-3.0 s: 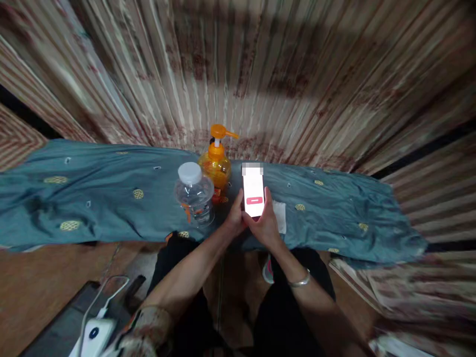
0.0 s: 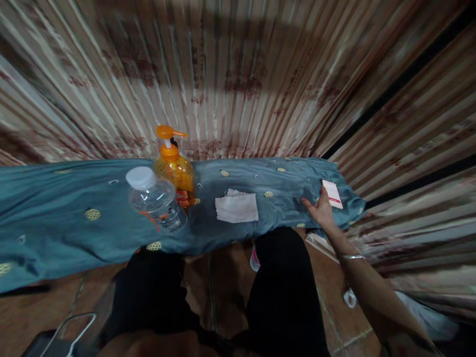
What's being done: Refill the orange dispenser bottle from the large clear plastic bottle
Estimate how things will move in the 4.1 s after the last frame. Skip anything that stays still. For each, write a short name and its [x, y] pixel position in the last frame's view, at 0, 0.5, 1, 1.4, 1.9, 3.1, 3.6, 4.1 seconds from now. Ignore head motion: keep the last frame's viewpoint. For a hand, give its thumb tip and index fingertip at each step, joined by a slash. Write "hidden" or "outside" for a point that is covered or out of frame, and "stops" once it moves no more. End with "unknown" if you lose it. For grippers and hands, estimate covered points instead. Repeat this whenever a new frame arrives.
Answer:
large clear plastic bottle: [158, 203] [158, 203] [163, 200] [168, 198] [178, 198] [181, 201] stops
white bottle cap: [141, 178] [141, 178] [153, 177] [161, 175] [167, 179] hidden hidden hidden
right hand: [300, 195]/[313, 184] [238, 211]/[240, 203] [205, 212]/[204, 202] [187, 196]/[182, 186] [155, 186]/[175, 176] [149, 184]/[165, 177] unknown

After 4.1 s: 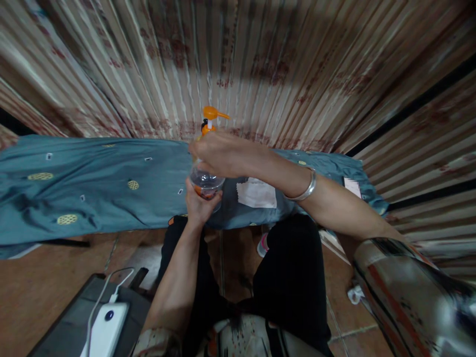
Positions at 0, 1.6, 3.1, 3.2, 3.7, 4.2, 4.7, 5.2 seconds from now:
orange dispenser bottle: [204, 134] [204, 134] [251, 170] [254, 180] [250, 196] stops
orange pump head: [211, 115] [211, 115] [278, 117] [282, 130] [272, 167] [272, 166] stops
left hand: [220, 192]/[195, 175] [223, 193]/[187, 168] [251, 219]/[226, 187] [261, 221]/[234, 185] [257, 213]/[231, 178] stops
right hand: [202, 158]/[197, 162] [276, 188]/[280, 189] [249, 142]/[262, 147] [251, 153]/[262, 157] [245, 184]/[246, 181] [249, 186]/[250, 172] [244, 188]/[251, 176] [241, 190]/[253, 169]

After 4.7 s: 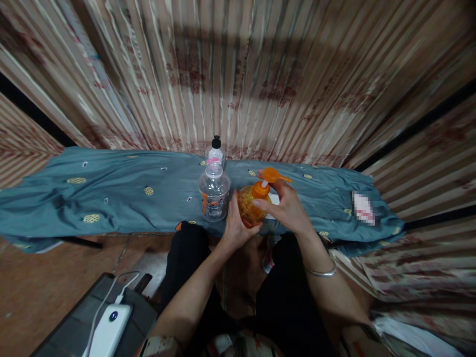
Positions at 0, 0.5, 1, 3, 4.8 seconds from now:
orange dispenser bottle: [252, 204] [252, 205] [252, 204] [252, 206] [274, 242]
orange pump head: [270, 177] [269, 175] [269, 175] [293, 171] [295, 177]
left hand: [260, 224]/[237, 189] [260, 224]/[236, 188] [260, 224]/[237, 188] [257, 226]/[231, 192] [270, 265]/[242, 221]
right hand: [247, 197]/[255, 186] [244, 199]/[257, 180] [245, 197]/[261, 184] [284, 174]/[287, 167] [254, 267]/[254, 242]

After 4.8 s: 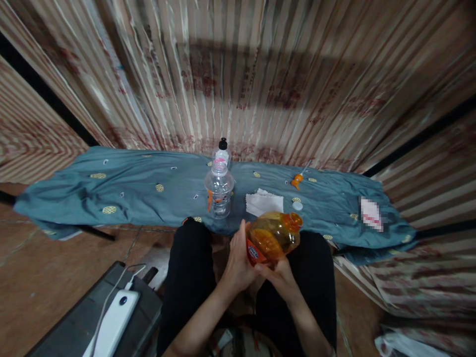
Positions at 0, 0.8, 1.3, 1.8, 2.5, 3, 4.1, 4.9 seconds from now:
large clear plastic bottle: [219, 191] [219, 188] [220, 188] [222, 187] [267, 219] [320, 229] [324, 213] [311, 211]
orange dispenser bottle: [273, 237] [274, 186] stops
left hand: [271, 263]/[245, 219] [232, 208]/[199, 184] [229, 209]/[208, 189] [231, 204]/[213, 191] [281, 248]/[264, 221] [276, 208]/[249, 177] [278, 209]/[258, 175] [272, 199]/[259, 176]
right hand: [254, 261]/[256, 239] [265, 193]/[271, 191] [272, 212]/[289, 201] [212, 205]/[221, 189] [280, 226]/[255, 230] [326, 240]/[295, 232] [327, 228]/[301, 218] [321, 224]/[295, 218]

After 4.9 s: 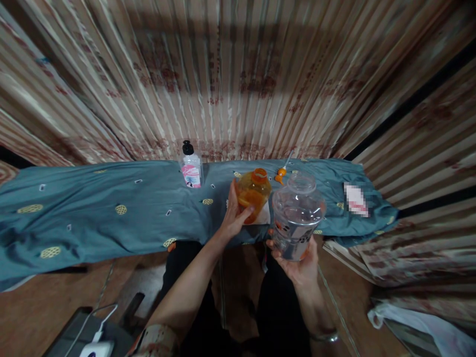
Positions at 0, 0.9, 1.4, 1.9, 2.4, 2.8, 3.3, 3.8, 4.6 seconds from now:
large clear plastic bottle: [297, 216] [296, 213] [292, 217] [304, 225] [317, 231] [324, 232] [337, 237] [339, 238] [344, 236]
left hand: [255, 205]/[238, 179] [254, 208]/[241, 184] [255, 207]/[241, 187] [258, 211]/[245, 191] [259, 211]/[248, 190] [259, 211]/[247, 190] [263, 213]/[251, 192] stops
right hand: [308, 232]/[281, 223] [315, 232]/[293, 225] [317, 236]/[299, 230] [331, 245]/[314, 235] [347, 257]/[333, 244] [358, 264]/[347, 249] [369, 272]/[359, 255] [372, 270]/[354, 254] [378, 265]/[362, 247]

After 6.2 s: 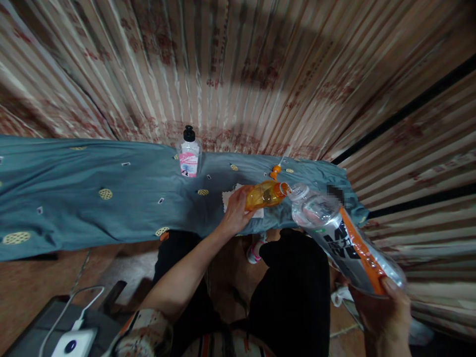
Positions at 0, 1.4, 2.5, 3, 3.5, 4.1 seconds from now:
right hand: [371, 268]/[364, 252] [373, 267]/[359, 248] [375, 268]/[372, 249] [373, 266]/[364, 249] [371, 264]/[352, 252] [375, 267]/[360, 254]

